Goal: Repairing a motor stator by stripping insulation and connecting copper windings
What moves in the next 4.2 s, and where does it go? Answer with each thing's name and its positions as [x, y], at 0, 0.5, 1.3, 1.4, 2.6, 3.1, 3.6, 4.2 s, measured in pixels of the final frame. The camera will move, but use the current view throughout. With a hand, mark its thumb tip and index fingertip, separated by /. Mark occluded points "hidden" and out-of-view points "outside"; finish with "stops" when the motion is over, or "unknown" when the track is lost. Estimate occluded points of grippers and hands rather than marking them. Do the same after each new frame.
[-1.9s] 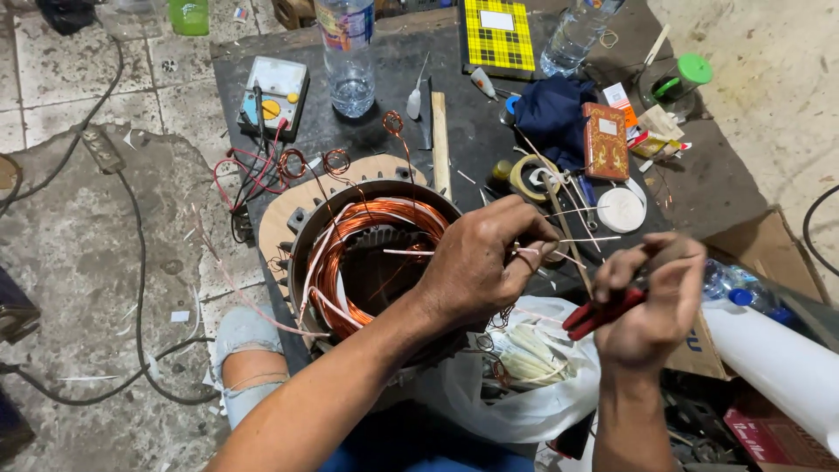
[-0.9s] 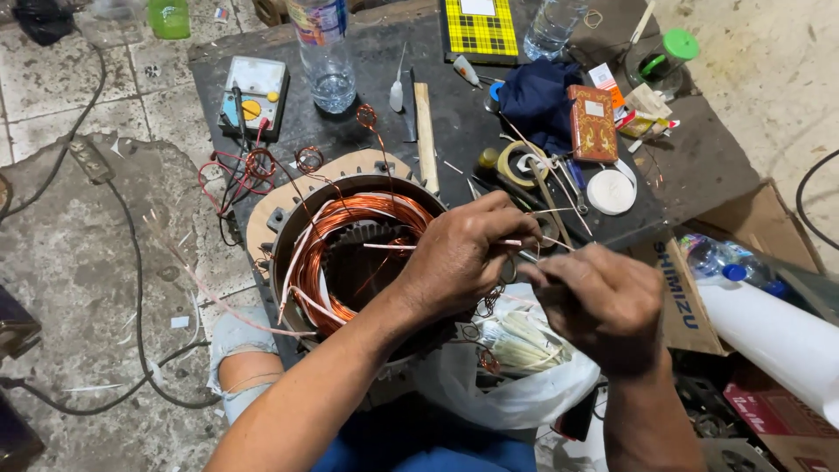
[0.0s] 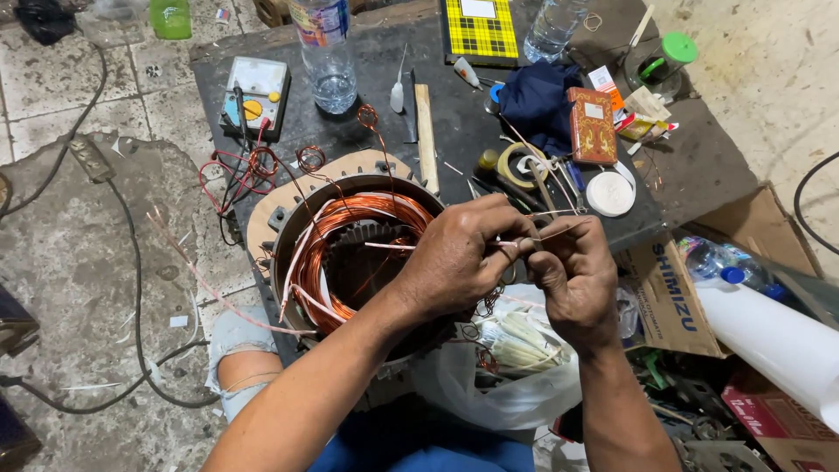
pink insulated lead wire: [540, 239] [540, 239] [542, 238] [542, 238] [553, 242] [544, 241] [545, 242] [600, 268]
right hand: [536, 249]/[542, 233] [574, 238]/[545, 229] [544, 251]/[539, 234] [569, 243]/[541, 231] [541, 259]/[539, 256] [569, 267]/[543, 228] [561, 253]/[543, 237] [550, 244]/[536, 234]

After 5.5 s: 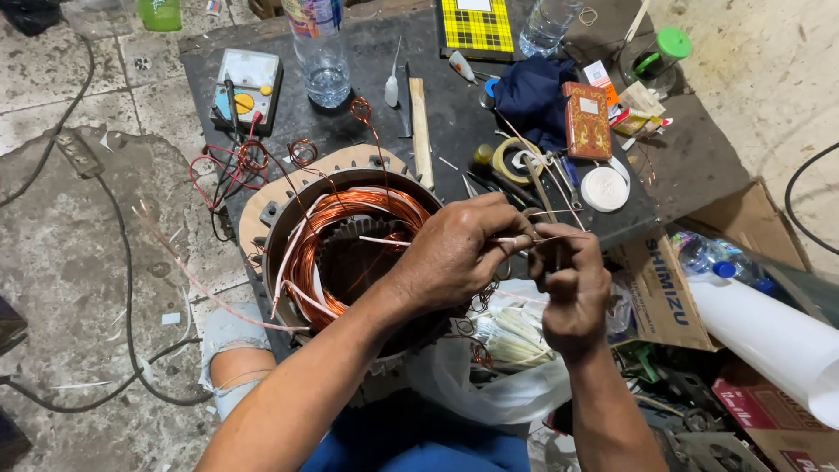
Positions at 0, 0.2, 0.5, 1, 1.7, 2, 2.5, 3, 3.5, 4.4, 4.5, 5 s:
red-handled cutters: hidden hidden hidden [520, 326] [496, 222] [497, 254] stops
motor stator with copper windings: [357, 261] [357, 261] [357, 261] [357, 261] [357, 261] [357, 261] [345, 280] [364, 276] stops
pink insulation sleeve: [401, 243] [404, 244] [404, 245] [412, 238] [410, 203] [352, 195] [237, 292] [301, 292] [317, 271] [314, 261] stops
pink insulated lead wire: [544, 240] [550, 242] [600, 275] [597, 263] stops
left hand: [523, 243]/[523, 244] [522, 247]/[522, 247] [519, 244]/[522, 239] [510, 257]/[515, 238] [438, 171]/[407, 110] [395, 174]/[400, 163] [378, 185]/[384, 171] [415, 235]/[422, 198] [449, 215]/[459, 201] [451, 232]/[461, 219] [444, 221]/[454, 214] [444, 219]/[449, 207]
right hand: [558, 258]/[542, 229] [532, 258]/[542, 240] [546, 249]/[541, 233] [548, 254]/[538, 236] [497, 201]/[506, 203] [500, 199]/[510, 210] [395, 236]/[402, 234] [434, 197]/[433, 216] [663, 138]/[664, 147] [498, 181]/[465, 175] [521, 157]/[477, 153] [460, 188]/[454, 180]

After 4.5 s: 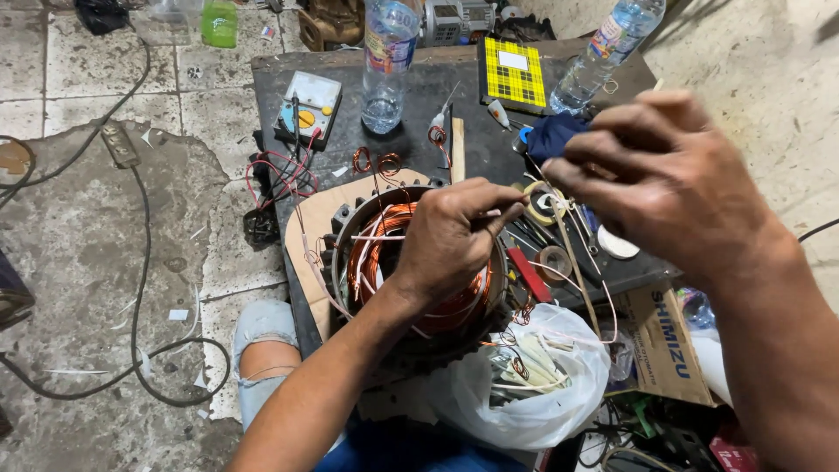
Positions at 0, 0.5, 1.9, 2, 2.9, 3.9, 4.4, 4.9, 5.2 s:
pink insulation sleeve: [393, 237] [399, 233] [368, 220] [363, 224] [370, 243] [706, 224] [672, 208] [668, 217] [690, 185]
left hand: [519, 213]/[528, 208] [519, 212]/[526, 202] [482, 182]/[483, 173] [477, 182]/[480, 172] [509, 195]/[510, 186] [487, 226]/[483, 147] [522, 219]/[540, 185] [530, 223]/[555, 200] [536, 229]/[556, 209]
right hand: [588, 168]/[557, 159] [539, 185]/[533, 179] [493, 216]/[482, 201] [482, 229]/[471, 214] [487, 206]/[497, 241] [599, 271]/[597, 265] [571, 247]/[570, 228] [556, 211]/[561, 200] [559, 206]/[561, 200]

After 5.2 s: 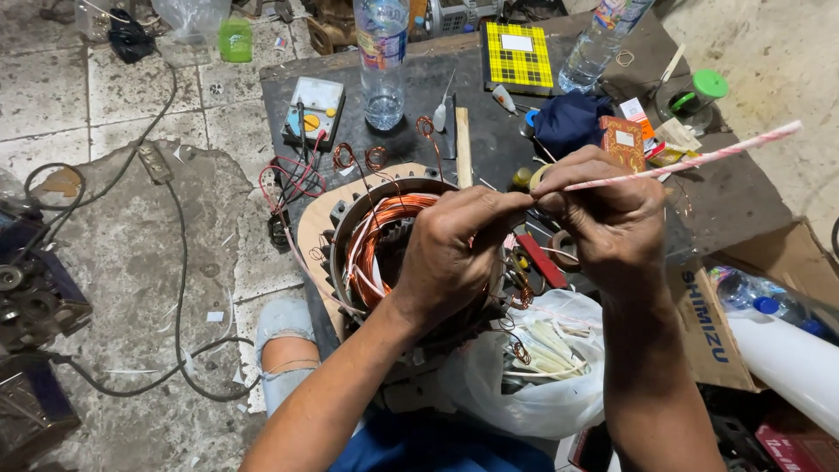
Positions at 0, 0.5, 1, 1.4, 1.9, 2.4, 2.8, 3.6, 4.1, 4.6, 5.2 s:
pink insulation sleeve: [675, 167] [718, 137] [716, 129] [707, 129] [709, 109] [558, 124] [524, 171] [458, 200] [442, 196] [433, 193] [433, 190]
left hand: [516, 226]/[533, 203] [523, 217]/[537, 189] [529, 208]/[540, 190] [532, 211]/[544, 192] [531, 208]/[539, 191] [483, 227]/[491, 212] [464, 233]/[464, 224] [427, 269]/[422, 277] [415, 259]/[418, 261] [420, 266]/[422, 277] [403, 251]/[413, 239]
right hand: [542, 199]/[541, 194] [609, 173]/[605, 147] [594, 174]/[601, 141] [575, 176]/[587, 152] [563, 184]/[560, 166] [507, 201]/[510, 193] [477, 228]/[468, 219] [448, 242]/[438, 235] [444, 239]/[437, 235] [438, 234]/[431, 229] [446, 231]/[435, 232]

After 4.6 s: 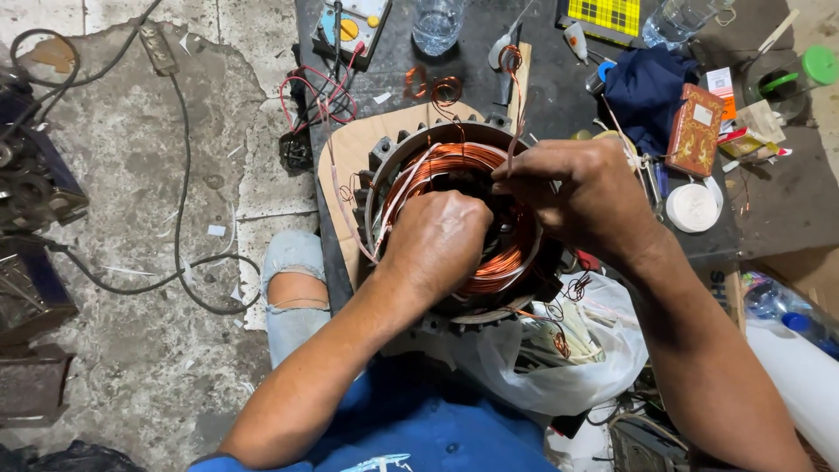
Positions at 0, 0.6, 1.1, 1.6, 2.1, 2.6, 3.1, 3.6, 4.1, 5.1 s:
pink insulation sleeve: [514, 138] [510, 133] [512, 146] [522, 157] [532, 168] [540, 178] [566, 181] [600, 199] [594, 204] [562, 231]
left hand: [472, 221]/[470, 233] [459, 202]/[473, 189] [510, 184]/[514, 164] [499, 176]/[490, 182] [486, 168]/[486, 187] [480, 181]/[486, 197] [478, 183]/[485, 197] [493, 197]/[502, 199] [500, 204]/[504, 202] [448, 320]/[443, 309]
right hand: [507, 190]/[501, 182] [512, 187]/[501, 186] [543, 172]/[524, 127] [504, 156]/[496, 145] [515, 184]/[505, 177] [601, 137]/[615, 121] [663, 158]/[674, 150] [702, 194]/[707, 185] [684, 202]/[693, 202] [680, 277]/[685, 270]

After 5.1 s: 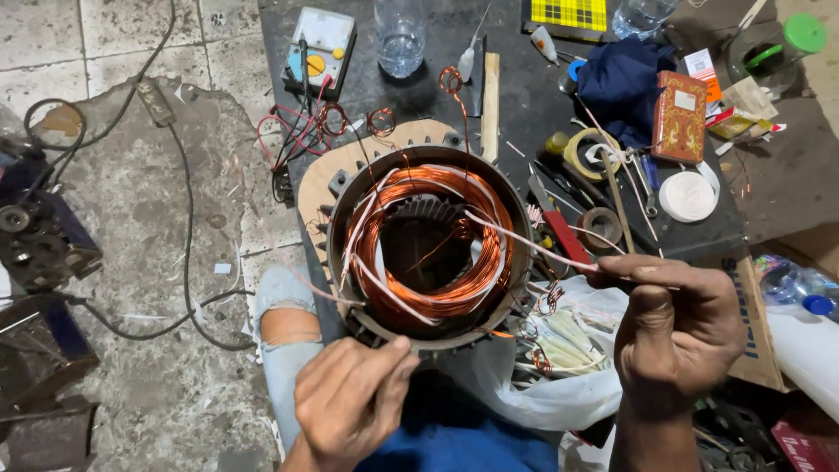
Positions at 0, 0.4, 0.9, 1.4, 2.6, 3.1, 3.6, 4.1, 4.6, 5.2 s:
motor stator with copper windings: [427, 246] [428, 242] [429, 235] [428, 239] [437, 230] stops
pink insulation sleeve: [531, 244] [526, 244] [538, 214] [538, 214] [538, 214] [545, 215] [559, 272] [513, 289] [479, 301] [492, 319]
pink insulated lead wire: [282, 260] [282, 260] [282, 260] [282, 260] [296, 194] [431, 268] [481, 262] [490, 270] [491, 260] [488, 268]
left hand: [413, 351]/[404, 341] [465, 353]/[459, 345] [314, 316]/[287, 285] [344, 283]/[339, 250] [334, 222]/[332, 210] [460, 254]/[440, 256] [458, 260]/[483, 257] [482, 275]/[492, 255] [492, 270]/[485, 264] [487, 282]/[483, 270]
right hand: [651, 284]/[658, 276] [655, 293]/[654, 271] [551, 186]/[510, 163] [544, 181]/[516, 168] [551, 248]/[550, 214] [552, 219]/[546, 207] [552, 286]/[559, 272] [512, 360]/[515, 340] [457, 357]/[459, 338] [543, 343]/[525, 321]

